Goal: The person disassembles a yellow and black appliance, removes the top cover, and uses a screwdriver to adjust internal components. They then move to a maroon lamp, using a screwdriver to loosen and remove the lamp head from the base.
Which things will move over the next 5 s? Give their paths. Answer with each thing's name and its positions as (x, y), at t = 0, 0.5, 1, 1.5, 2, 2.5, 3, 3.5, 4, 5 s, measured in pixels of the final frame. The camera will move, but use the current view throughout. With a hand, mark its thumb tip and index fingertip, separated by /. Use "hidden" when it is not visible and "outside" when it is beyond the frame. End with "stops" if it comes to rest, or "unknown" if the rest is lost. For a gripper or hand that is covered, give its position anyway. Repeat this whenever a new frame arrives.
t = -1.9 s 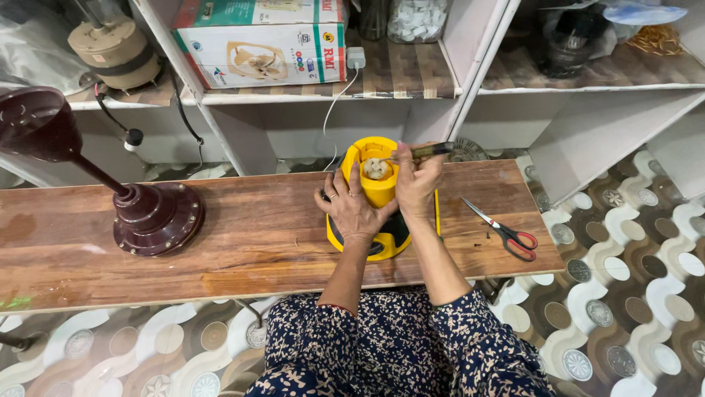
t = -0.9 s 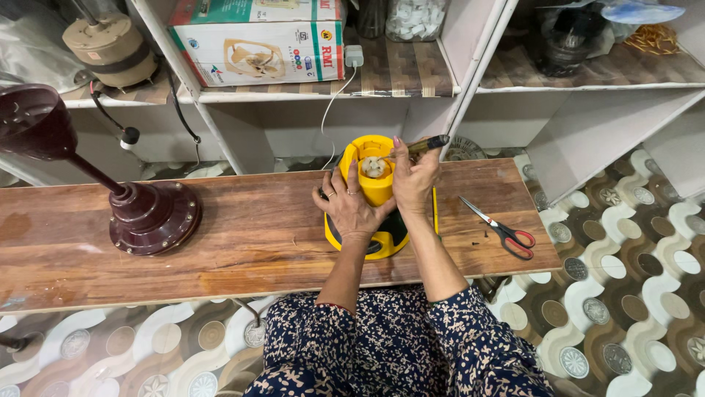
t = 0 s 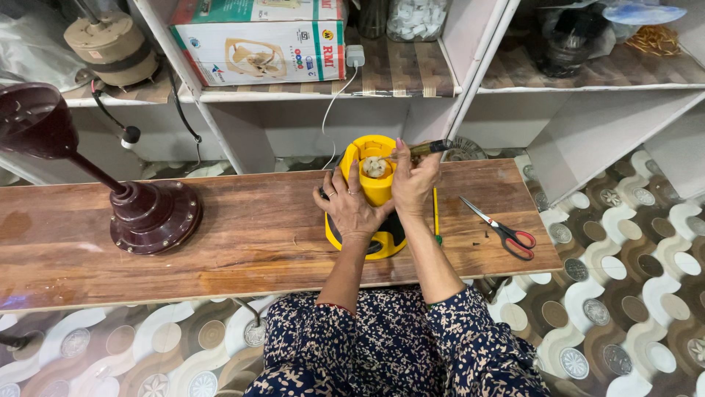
dark-handled screwdriver: (422, 149) (420, 149) (428, 140) (403, 143) (379, 152) (420, 135) (393, 149) (393, 140) (398, 144) (403, 144)
left hand: (398, 197)/(353, 157) (388, 191)/(351, 161) (353, 142)/(338, 138) (361, 136)/(348, 145) (357, 134)/(345, 145) stops
right hand: (399, 141)/(417, 138) (396, 142)/(409, 150) (410, 131)/(419, 137) (387, 141)/(395, 138) (372, 147)/(376, 146) (409, 127)/(413, 128) (380, 141)/(386, 142) (375, 139)/(386, 139) (383, 139)/(391, 141) (385, 137)/(395, 140)

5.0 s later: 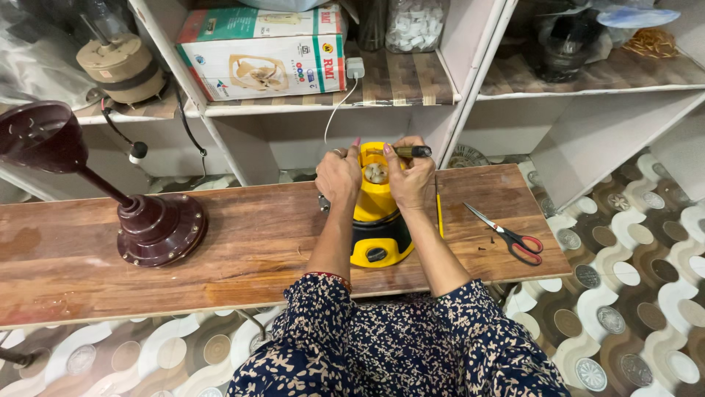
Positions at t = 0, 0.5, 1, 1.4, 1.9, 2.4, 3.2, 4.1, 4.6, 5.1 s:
dark-handled screwdriver: (404, 151) (402, 152) (403, 147) (386, 155) stops
right hand: (386, 145)/(396, 147) (383, 148)/(392, 146) (383, 146)/(389, 149) (368, 159)/(374, 154) (372, 159)/(376, 154) (370, 158)/(375, 151) (371, 160)/(376, 152) (374, 159)/(381, 152) (373, 158)/(383, 152) (368, 160)/(376, 154)

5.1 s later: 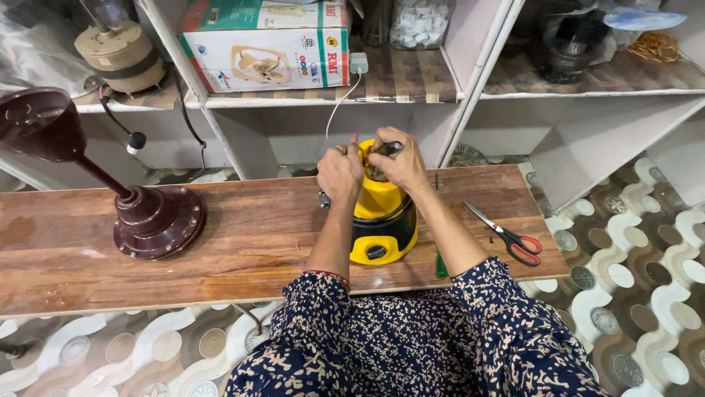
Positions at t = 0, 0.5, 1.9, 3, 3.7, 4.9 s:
dark-handled screwdriver: (387, 149) (390, 144) (399, 144) (413, 135) (426, 224) (406, 146)
right hand: (372, 156)/(380, 149) (375, 152)/(380, 149) (382, 145)/(390, 148) (404, 137)/(402, 131) (424, 222)/(426, 213) (393, 140)/(396, 145)

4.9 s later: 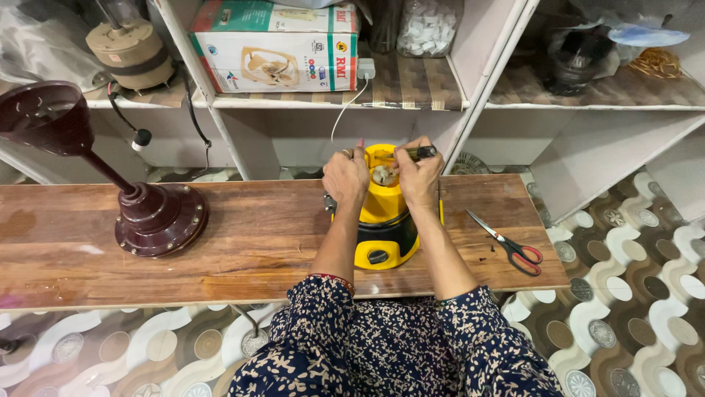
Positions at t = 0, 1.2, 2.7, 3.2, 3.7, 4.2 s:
dark-handled screwdriver: (412, 153) (416, 150) (412, 177) (398, 188) (390, 187) (420, 162)
left hand: (361, 141)/(357, 155) (361, 140)/(357, 157) (370, 144)/(358, 152) (376, 154)/(364, 146) (375, 154)/(362, 147) (373, 158)/(361, 151)
right hand: (399, 147)/(402, 152) (403, 138)/(406, 154) (400, 169)/(409, 165) (387, 174)/(392, 168) (382, 177)/(384, 170) (411, 162)/(411, 159)

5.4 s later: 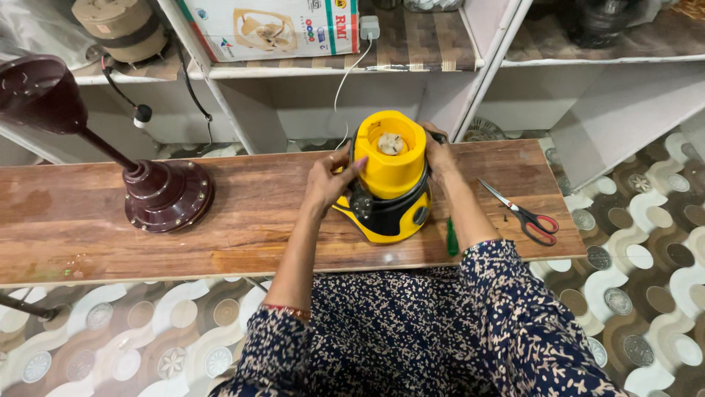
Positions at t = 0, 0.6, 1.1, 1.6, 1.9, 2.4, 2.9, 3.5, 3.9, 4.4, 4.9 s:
yellow and black mixer base: (387, 180) (381, 179) (378, 179) (381, 182) (381, 181) (382, 179) (376, 175) (376, 178) (352, 174) (349, 178) (355, 180)
dark-handled screwdriver: (435, 137) (433, 151) (435, 160) (432, 148) (429, 153) (432, 163) (439, 196) (427, 213) (407, 209) (411, 203) (405, 215)
left hand: (364, 164)/(349, 147) (339, 195)/(336, 167) (333, 164)/(330, 149) (342, 148)/(344, 140) (343, 146)/(344, 142) (340, 149)/(339, 152) (312, 173)/(313, 192) (309, 179)/(323, 188) (292, 182)/(301, 185) (300, 199)/(297, 196) (389, 126)/(352, 94)
right hand: (419, 128)/(411, 130) (421, 139)/(420, 148) (420, 147)/(420, 149) (423, 146)/(417, 137) (420, 149)/(416, 139) (422, 151)/(421, 143) (429, 185)/(429, 182) (419, 200)/(421, 197) (397, 201)/(401, 189) (400, 194)/(402, 188) (406, 224)/(405, 207)

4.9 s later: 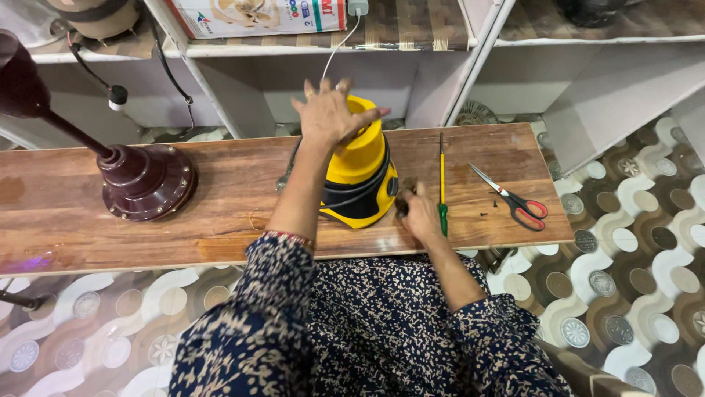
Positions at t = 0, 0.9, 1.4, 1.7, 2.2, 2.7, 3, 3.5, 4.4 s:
dark-handled screwdriver: (402, 203) (394, 208) (394, 206) (393, 207) (393, 207) (396, 208) (404, 200) (402, 199) (368, 217)
left hand: (386, 108)/(347, 74) (384, 109)/(342, 92) stops
right hand: (403, 212)/(402, 195) (393, 183)/(401, 190) (395, 182)/(402, 188) (397, 179)/(397, 189) (397, 180)/(398, 184) (403, 186)/(406, 194) (392, 208)/(413, 201) (396, 203)/(401, 204) (378, 214)/(367, 210)

